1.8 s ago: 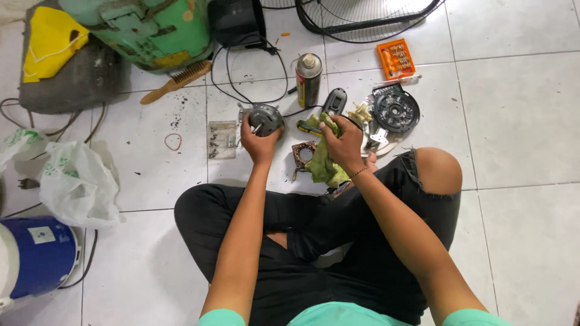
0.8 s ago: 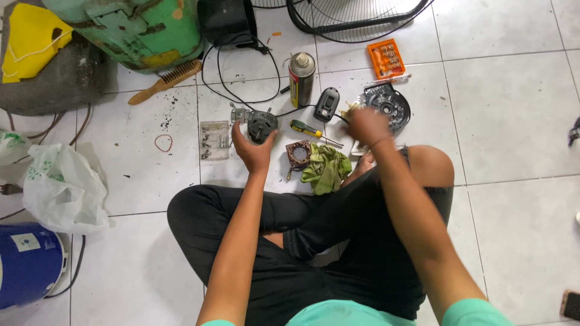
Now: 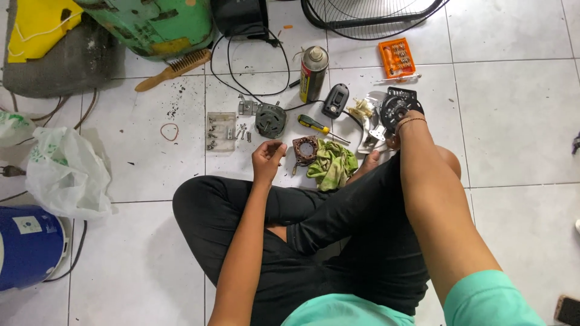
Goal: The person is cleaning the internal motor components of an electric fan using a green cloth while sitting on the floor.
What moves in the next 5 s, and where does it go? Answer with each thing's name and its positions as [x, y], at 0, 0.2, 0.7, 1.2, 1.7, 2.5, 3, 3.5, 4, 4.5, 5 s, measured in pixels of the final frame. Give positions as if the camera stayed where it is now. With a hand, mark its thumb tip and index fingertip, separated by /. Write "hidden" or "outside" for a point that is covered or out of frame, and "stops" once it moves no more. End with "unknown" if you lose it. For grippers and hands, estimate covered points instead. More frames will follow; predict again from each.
green cloth: [333, 165] [333, 165] [333, 165] [333, 165] [333, 165] [333, 165] [333, 165] [319, 158] [306, 143] [300, 140] [285, 159]
black round vented motor cover: [400, 110] [400, 106] [427, 44] [297, 176] [271, 152] [391, 122] [386, 135] [398, 143] stops
copper-wound motor stator: [305, 149] [305, 149] [305, 149] hidden hidden [304, 154] [299, 156] [275, 146] [286, 159] [291, 162] [271, 160]
left hand: [285, 146]/[281, 144] [284, 146]/[280, 145] [276, 138]/[286, 138] [274, 155]/[289, 155] [250, 151]/[256, 141] [302, 168]/[304, 141] [308, 170]/[291, 148] [293, 155]/[277, 137] [301, 171]/[286, 146] [303, 181]/[292, 151] [265, 162]/[274, 142]
right hand: [410, 108]/[405, 115] [411, 110]/[405, 115] [443, 65]/[443, 62] [297, 151]/[296, 145] [310, 164]/[302, 134] [419, 114]/[409, 109] [392, 117]/[396, 112] [337, 155]/[326, 132] [312, 136]/[314, 126] [304, 135]/[305, 122] [316, 140]/[318, 141]

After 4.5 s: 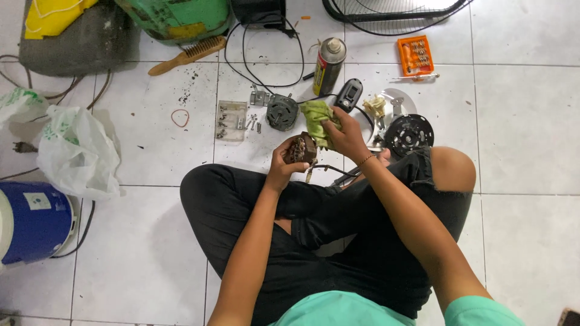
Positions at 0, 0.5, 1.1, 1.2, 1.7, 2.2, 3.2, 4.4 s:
green cloth: [318, 120] [302, 139] [299, 142] [301, 141] [301, 142] [302, 134] [371, 126] [331, 147]
copper-wound motor stator: [302, 149] [282, 147] [279, 150] [279, 149] [289, 151] [295, 146] [311, 141] [303, 152]
black-handled screwdriver: [346, 177] [346, 177] [340, 169] [341, 155] [365, 77] [356, 83] [360, 90] [360, 90]
black corded switch box: [348, 95] [348, 101] [340, 106] stops
left hand: [313, 169]/[303, 139] [276, 149]/[285, 130] [267, 152]/[283, 128] [264, 154]/[281, 128] [280, 152]/[295, 129] [289, 151]/[299, 130] [313, 138]/[309, 130] [296, 134]/[305, 134]
right hand: [316, 124]/[318, 111] [327, 129]/[330, 131] [343, 163]/[344, 163] [347, 155]/[349, 152] [369, 83]/[373, 83] [367, 83]/[366, 81] [332, 127]/[344, 119] [325, 146]/[330, 128]

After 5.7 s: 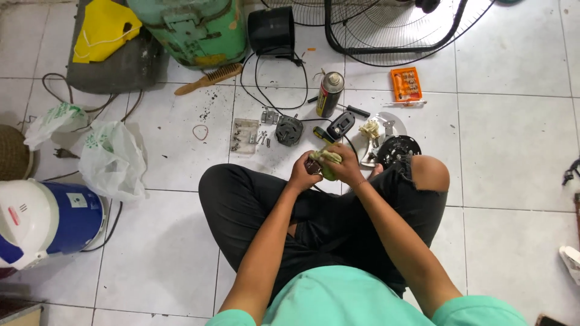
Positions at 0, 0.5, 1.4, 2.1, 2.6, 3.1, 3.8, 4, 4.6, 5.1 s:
green cloth: [327, 163] [325, 166] [337, 151] [327, 159] [326, 154] [333, 159] [329, 159] [329, 152] [330, 155] [336, 155]
left hand: [321, 177]/[319, 153] [325, 175]/[320, 157] [317, 160]/[317, 153] [295, 145]/[300, 147] [292, 149]/[308, 153] [287, 148]/[301, 150] [290, 145]/[300, 148] [294, 142]/[306, 146] [301, 145]/[305, 157] [292, 147]/[300, 155]
right hand: [322, 157]/[325, 146] [320, 160]/[321, 151] [334, 142]/[338, 135] [320, 157]/[324, 145] [317, 152]/[323, 141] [327, 158]/[332, 146] [325, 157]/[337, 150] [324, 148]/[335, 139] [325, 155]/[336, 145] [328, 151]/[340, 142]

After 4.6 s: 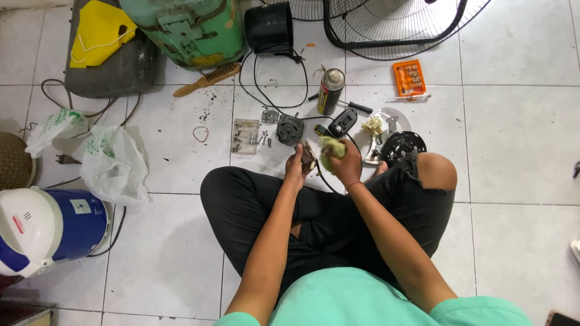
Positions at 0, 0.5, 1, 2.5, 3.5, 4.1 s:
green cloth: [331, 150] [336, 150] [320, 168] [313, 175] [315, 169] [320, 164]
right hand: [325, 151]/[336, 140] [328, 146]/[341, 136] [317, 166]/[320, 152] [312, 176]/[316, 161] [313, 171]/[322, 161] [314, 165]/[327, 153]

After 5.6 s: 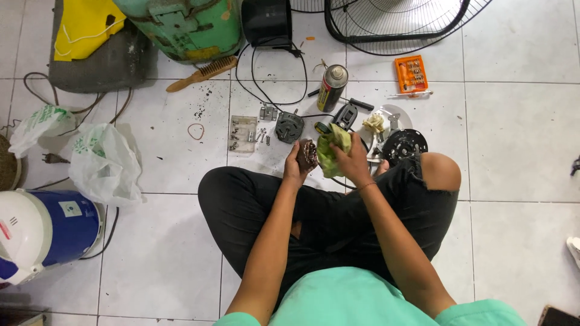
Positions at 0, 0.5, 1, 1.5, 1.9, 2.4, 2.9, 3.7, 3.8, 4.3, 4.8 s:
green cloth: [332, 149] [314, 162] [312, 167] [324, 168] [329, 146] [318, 152] [319, 151] [323, 149] [316, 152] [322, 151] [322, 153]
left hand: [298, 139]/[307, 142] [305, 146]/[307, 142] [295, 143]/[305, 142] [299, 141]/[305, 142] [327, 167]/[317, 143] [325, 167]/[320, 151] [324, 168]/[317, 152] [319, 170]/[319, 153] [320, 170]/[318, 153] [317, 171]/[318, 151] [311, 147]/[312, 145]
right hand: [327, 146]/[339, 140] [313, 165]/[325, 151] [311, 171]/[320, 157] [326, 175]/[332, 156] [324, 145]/[335, 139] [314, 154]/[322, 145] [316, 152]/[325, 140] [320, 151]/[330, 139] [314, 154]/[326, 141] [319, 151]/[329, 144] [321, 155]/[328, 145]

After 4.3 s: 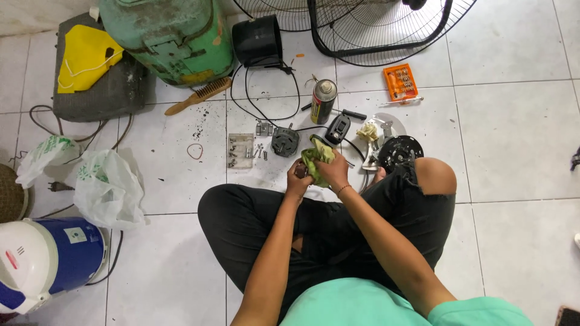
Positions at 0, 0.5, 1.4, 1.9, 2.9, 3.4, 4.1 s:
green cloth: [317, 160] [317, 162] [315, 176] [317, 178] [318, 183] stops
left hand: [313, 180]/[312, 160] [306, 157]/[307, 155] [305, 153]/[305, 155] [307, 155]/[305, 154] stops
right hand: [313, 161]/[323, 153] [315, 164]/[322, 154] [314, 181]/[317, 163] [314, 178]/[308, 166] [310, 177]/[316, 161] [314, 176]/[318, 162] [312, 181]/[312, 166]

